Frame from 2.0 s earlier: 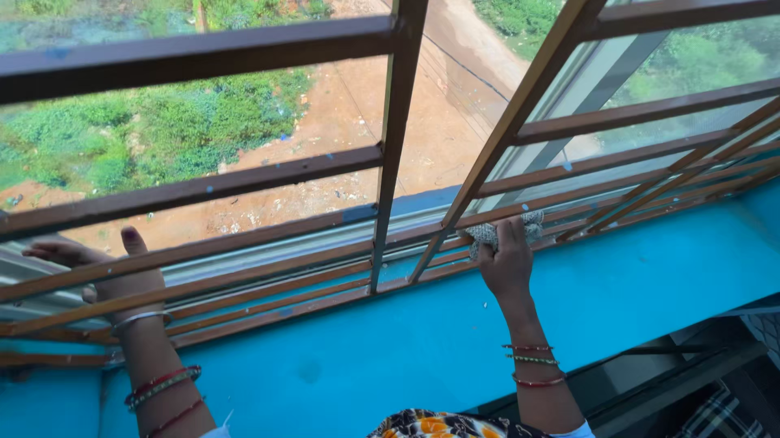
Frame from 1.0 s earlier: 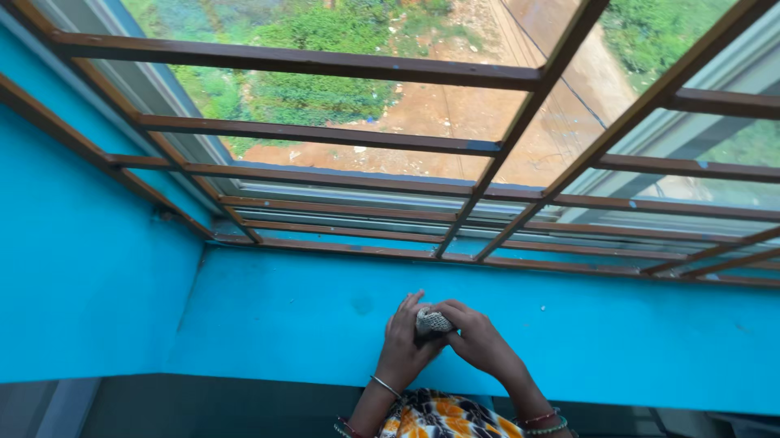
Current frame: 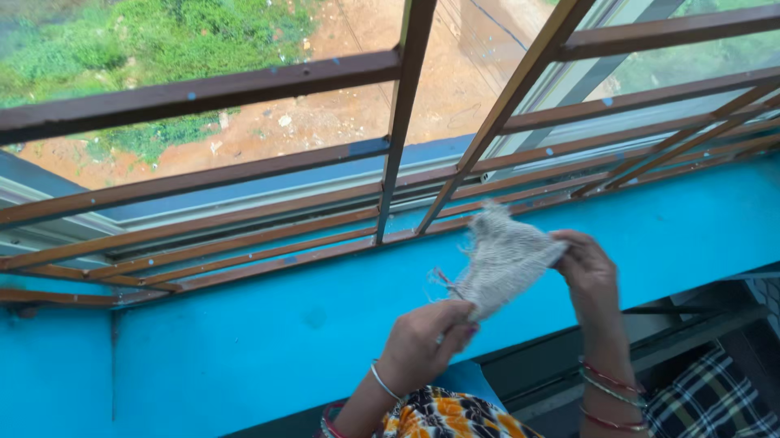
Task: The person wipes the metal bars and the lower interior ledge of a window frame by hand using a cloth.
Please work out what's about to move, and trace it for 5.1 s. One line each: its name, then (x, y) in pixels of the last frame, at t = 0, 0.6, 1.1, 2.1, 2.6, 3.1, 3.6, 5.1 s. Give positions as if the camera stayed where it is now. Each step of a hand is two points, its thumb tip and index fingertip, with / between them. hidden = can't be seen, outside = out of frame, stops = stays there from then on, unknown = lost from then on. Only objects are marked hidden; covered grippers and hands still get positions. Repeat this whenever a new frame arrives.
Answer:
grey knitted cloth: (503, 259) (543, 273) (680, 220) outside outside (774, 126) outside hidden
left hand: (471, 331)/(468, 313) (536, 332)/(543, 323) (557, 246)/(559, 223) (490, 136)/(469, 130) (502, 131)/(476, 152) (512, 125)/(485, 156) (473, 127)/(448, 151) (554, 98)/(516, 134)
right hand: (560, 246)/(557, 229) (534, 279)/(513, 260) (733, 185)/(705, 162) outside outside (749, 152)/outside outside (751, 115)/outside

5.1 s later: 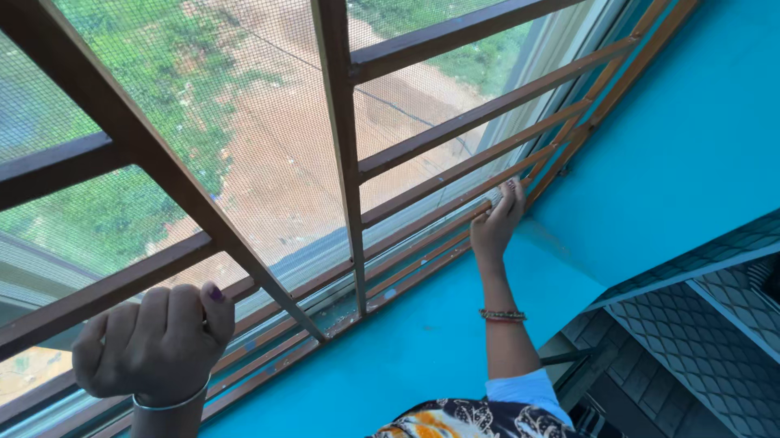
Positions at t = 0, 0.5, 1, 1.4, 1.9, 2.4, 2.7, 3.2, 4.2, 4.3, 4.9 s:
grey knitted cloth: hidden (380, 271) (490, 211) (460, 232) (430, 237) (430, 239) (432, 244) (433, 246) (423, 256) (456, 237) (495, 231)
left hand: (199, 286)/(179, 325) (387, 317)/(384, 288) (390, 320)/(394, 275) (395, 315)/(398, 264) (404, 308)/(400, 262) (411, 319)/(400, 266) (415, 322)/(403, 270) (410, 323)/(403, 272) (413, 319)/(404, 274) (422, 309)/(409, 267) (422, 302)/(409, 263)
right hand: (490, 197)/(503, 179) (366, 295)/(366, 276) (495, 230)/(502, 204) (432, 246)/(446, 228) (404, 260)/(414, 236) (406, 258)/(415, 240) (405, 263)/(418, 247) (405, 265)/(416, 251) (423, 270)/(420, 253) (454, 246)/(454, 228) (504, 235)/(500, 222)

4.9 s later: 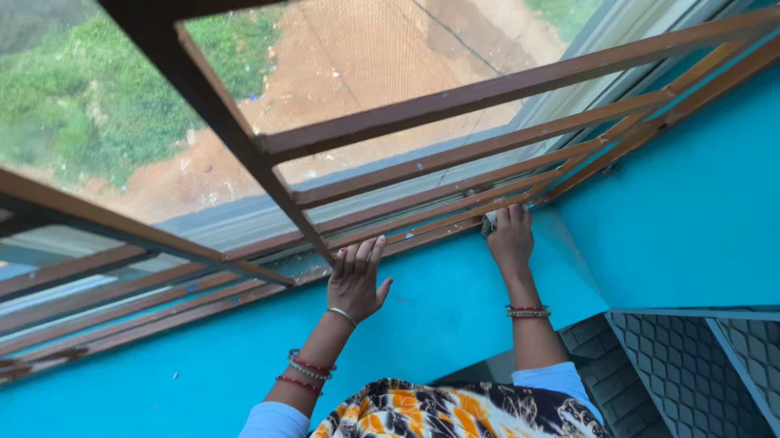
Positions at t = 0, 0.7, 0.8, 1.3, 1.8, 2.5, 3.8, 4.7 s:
grey knitted cloth: (492, 220) (456, 231) (494, 219) (424, 262) (565, 169) (531, 194) (492, 232) (570, 178)
left hand: (390, 281)/(381, 241) (377, 272)/(379, 235) (378, 274)/(379, 236) (408, 262)/(399, 227) (458, 270)/(461, 234) (499, 171)/(476, 160) (505, 165)/(479, 163) (507, 163)/(482, 159)
right hand: (501, 226)/(501, 211) (453, 236)/(455, 225) (485, 233)/(490, 215) (436, 262)/(431, 245) (537, 186)/(584, 163) (539, 184)/(560, 153) (501, 225)/(509, 206) (554, 197)/(588, 185)

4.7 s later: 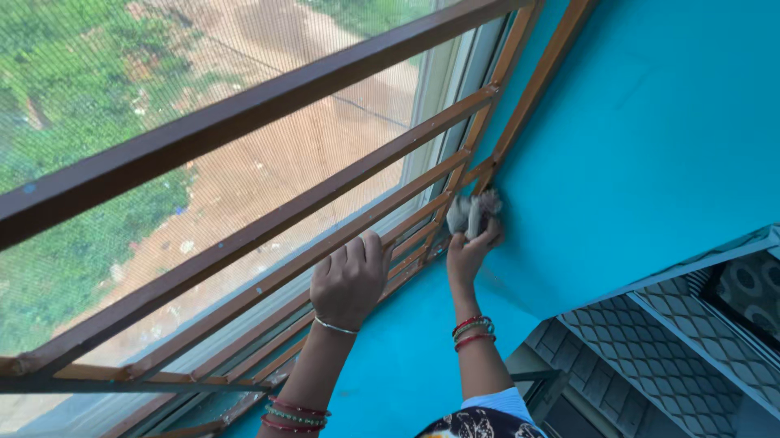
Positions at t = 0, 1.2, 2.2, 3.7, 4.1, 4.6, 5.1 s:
grey knitted cloth: (472, 213) (467, 236) (461, 204) (424, 252) (267, 368) (179, 392) (416, 209)
left hand: (388, 237)/(363, 241) (388, 247)/(362, 254) (383, 250)/(359, 259) (213, 402)/(115, 386) (204, 397)/(119, 367) (214, 391)/(136, 390) (222, 376)/(132, 368)
right hand: (464, 234)/(488, 216) (484, 241)/(485, 222) (449, 222)/(460, 188) (407, 270)/(405, 239) (293, 380)/(257, 348) (193, 413)/(143, 401) (429, 222)/(431, 192)

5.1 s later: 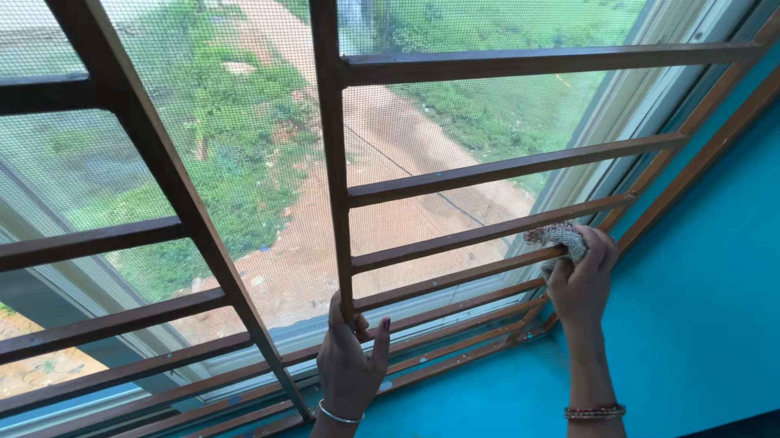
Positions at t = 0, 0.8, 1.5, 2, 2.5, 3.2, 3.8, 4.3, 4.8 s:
grey knitted cloth: (561, 240) (435, 276) (599, 194) (441, 245) (434, 257) (383, 291) (363, 341) (361, 260) (582, 232)
left hand: (386, 323)/(339, 291) (389, 319)/(340, 288) (386, 319)/(340, 289) (395, 320)/(352, 286) (398, 320)/(354, 287) (389, 346)/(346, 315) (330, 384)/(288, 366) (363, 386)/(321, 361) (482, 291)/(475, 245)
right hand: (568, 254)/(579, 228) (433, 302)/(448, 269) (595, 206)/(619, 182) (444, 283)/(453, 228) (423, 291)/(423, 256) (360, 326)/(339, 302) (333, 345)/(313, 324) (369, 288)/(366, 260) (600, 220)/(601, 210)

